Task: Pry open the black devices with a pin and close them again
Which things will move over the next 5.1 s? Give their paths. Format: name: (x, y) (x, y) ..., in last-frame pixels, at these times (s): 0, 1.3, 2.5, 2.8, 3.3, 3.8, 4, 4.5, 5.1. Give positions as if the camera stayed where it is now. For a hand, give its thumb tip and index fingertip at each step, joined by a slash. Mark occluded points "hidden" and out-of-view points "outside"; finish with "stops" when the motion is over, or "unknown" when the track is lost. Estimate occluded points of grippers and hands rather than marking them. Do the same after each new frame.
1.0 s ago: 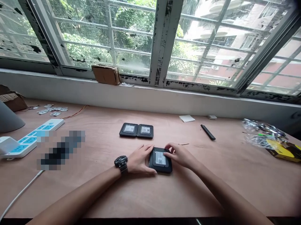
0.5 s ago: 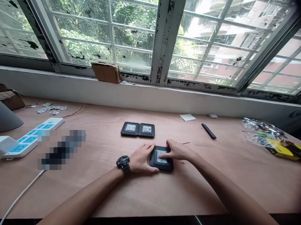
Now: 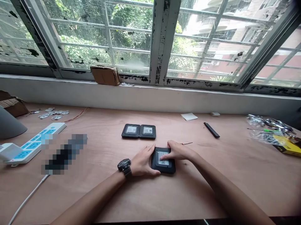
black device cover with white label: (164, 159) (174, 160) (170, 161) (170, 161) (173, 159) (180, 151) (168, 153) (156, 160) (155, 160)
black device base with green circuit board: (163, 163) (145, 159) (147, 160) (147, 160) (147, 159) (160, 160) (160, 160) hidden hidden
left hand: (159, 176)/(158, 144) (144, 177)/(142, 145) (139, 175)/(138, 147) (138, 175)/(138, 148) (139, 177)/(139, 147) (150, 179)/(151, 148) (145, 177)/(149, 147) (143, 173)/(146, 147) (140, 163)/(143, 146)
right hand: (161, 160)/(169, 151) (183, 155)/(179, 157) (182, 180)/(174, 146) (181, 178)/(175, 145) (180, 170)/(177, 143) (183, 150)/(178, 132) (162, 164)/(160, 138) (148, 175)/(145, 149) (147, 175)/(146, 149)

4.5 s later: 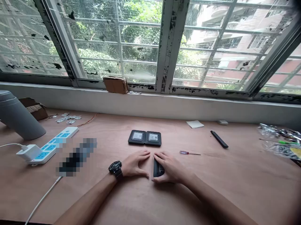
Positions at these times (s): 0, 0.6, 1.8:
left hand: (149, 180)/(152, 154) (146, 170)/(149, 153) (157, 181)/(169, 178)
right hand: (154, 182)/(152, 156) (153, 183)/(152, 156) (170, 185)/(166, 155)

